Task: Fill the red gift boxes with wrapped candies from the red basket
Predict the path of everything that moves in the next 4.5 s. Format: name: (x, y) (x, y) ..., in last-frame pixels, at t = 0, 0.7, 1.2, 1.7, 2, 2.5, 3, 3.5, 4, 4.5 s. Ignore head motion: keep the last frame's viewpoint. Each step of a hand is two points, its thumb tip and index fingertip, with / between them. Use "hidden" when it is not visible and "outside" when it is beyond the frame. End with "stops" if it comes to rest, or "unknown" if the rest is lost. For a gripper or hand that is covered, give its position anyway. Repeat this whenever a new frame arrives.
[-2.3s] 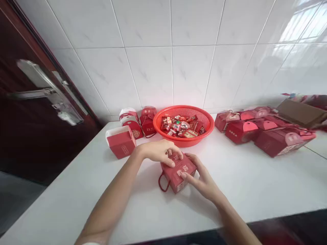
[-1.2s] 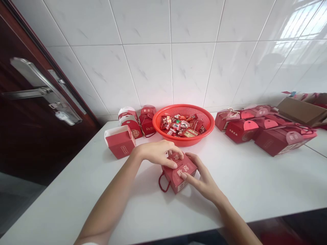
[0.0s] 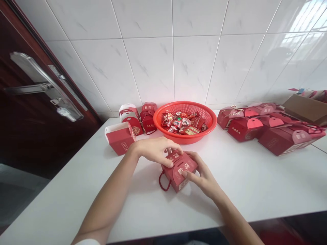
red gift box with cord handles: (179, 171) (179, 171) (179, 172) (181, 171) (189, 169) (191, 168) (192, 166) (191, 167) (194, 169) (232, 155)
left hand: (171, 166)/(181, 157) (181, 164)/(180, 155) (182, 165)/(183, 151) (185, 166)/(182, 152) (195, 159)/(189, 151) (180, 175)/(191, 148) (177, 161)/(188, 143) (186, 146)/(200, 134) (192, 154)/(212, 136) (199, 157)/(209, 138)
right hand: (183, 171)/(183, 155) (199, 157)/(195, 159) (203, 144)/(201, 148) (204, 148)/(205, 155) (196, 144)/(200, 152) (189, 154)/(190, 155) (190, 153)/(191, 155) (194, 145)/(196, 150) (187, 154)/(191, 155) (236, 138)/(236, 139)

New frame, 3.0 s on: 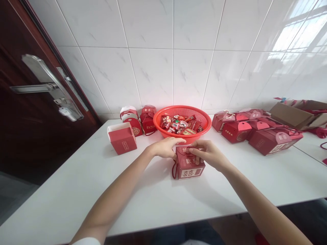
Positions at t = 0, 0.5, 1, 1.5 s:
red gift box with cord handles: (189, 163) (188, 160) (191, 162) (224, 151)
left hand: (175, 159)/(185, 143) (184, 142)/(196, 132) (189, 149)/(206, 133) (195, 151)/(204, 135)
right hand: (188, 150)/(188, 153) (191, 141)/(193, 146) (185, 150)/(189, 150) (227, 136)/(227, 137)

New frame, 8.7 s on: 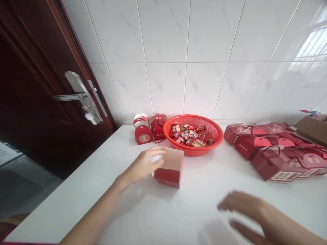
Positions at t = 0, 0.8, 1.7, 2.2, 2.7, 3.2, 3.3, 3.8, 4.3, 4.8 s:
open red gift box with white interior: (169, 167) (187, 171) (189, 168) stops
left hand: (164, 160)/(167, 153) (187, 181)/(180, 147) (179, 129)/(180, 129) (186, 144)/(190, 134) (190, 141)/(188, 137) (196, 129)/(195, 129) (196, 129)/(195, 129) (189, 129)/(191, 124) (188, 126)/(190, 126) (192, 130)/(194, 130)
right hand: (228, 211)/(220, 204) (205, 159)/(198, 158) (198, 129)/(197, 131) (199, 131)/(196, 131) (198, 131)/(197, 131) (195, 131)/(196, 129) (195, 132)/(196, 130) (196, 131)/(198, 129) (198, 133)/(196, 127) (196, 130)/(197, 130)

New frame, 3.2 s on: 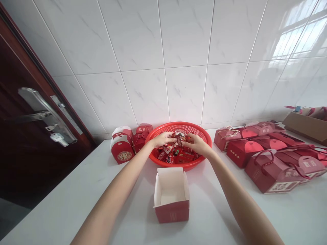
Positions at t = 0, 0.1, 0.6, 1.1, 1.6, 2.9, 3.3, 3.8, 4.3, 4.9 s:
handful of red wrapped candies: (181, 140) (181, 140) (183, 140) (183, 141) (184, 140) (194, 134) stops
left hand: (181, 141)/(182, 140) (181, 141)/(182, 140) (176, 140)/(178, 133) (173, 138)/(176, 137) (177, 143)/(180, 142) (173, 138)/(172, 136) (173, 142)/(173, 138) (173, 128)/(174, 134) unknown
right hand: (182, 143)/(183, 140) (181, 144)/(183, 141) (183, 143)/(185, 140) (185, 144)/(183, 137) (181, 142)/(183, 141) (188, 134)/(191, 133) stops

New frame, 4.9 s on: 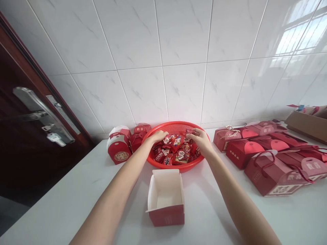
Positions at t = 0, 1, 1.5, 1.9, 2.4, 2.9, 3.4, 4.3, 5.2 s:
left hand: (171, 136)/(168, 140) (173, 145)/(174, 135) (178, 130)/(176, 129) (182, 128)/(181, 130) (174, 157)/(171, 149) (177, 155)/(171, 149) (172, 144)/(167, 150) (170, 163)/(179, 153) (168, 165)/(178, 157)

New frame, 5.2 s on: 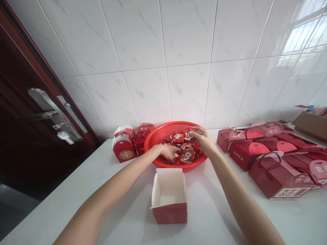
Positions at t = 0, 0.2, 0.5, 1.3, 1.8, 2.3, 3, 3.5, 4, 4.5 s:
small red and white wrapped candy: hidden hidden hidden hidden hidden (176, 140) (178, 138) (178, 136) (179, 137) (183, 138)
left hand: (171, 164)/(181, 156) (171, 164)/(182, 155) (179, 151)/(183, 137) (178, 139)/(174, 140) (175, 151)/(175, 147) (176, 143)/(177, 141) (174, 135)/(176, 136) (172, 138)/(174, 141) (173, 134)/(177, 136) (178, 136)/(182, 130)

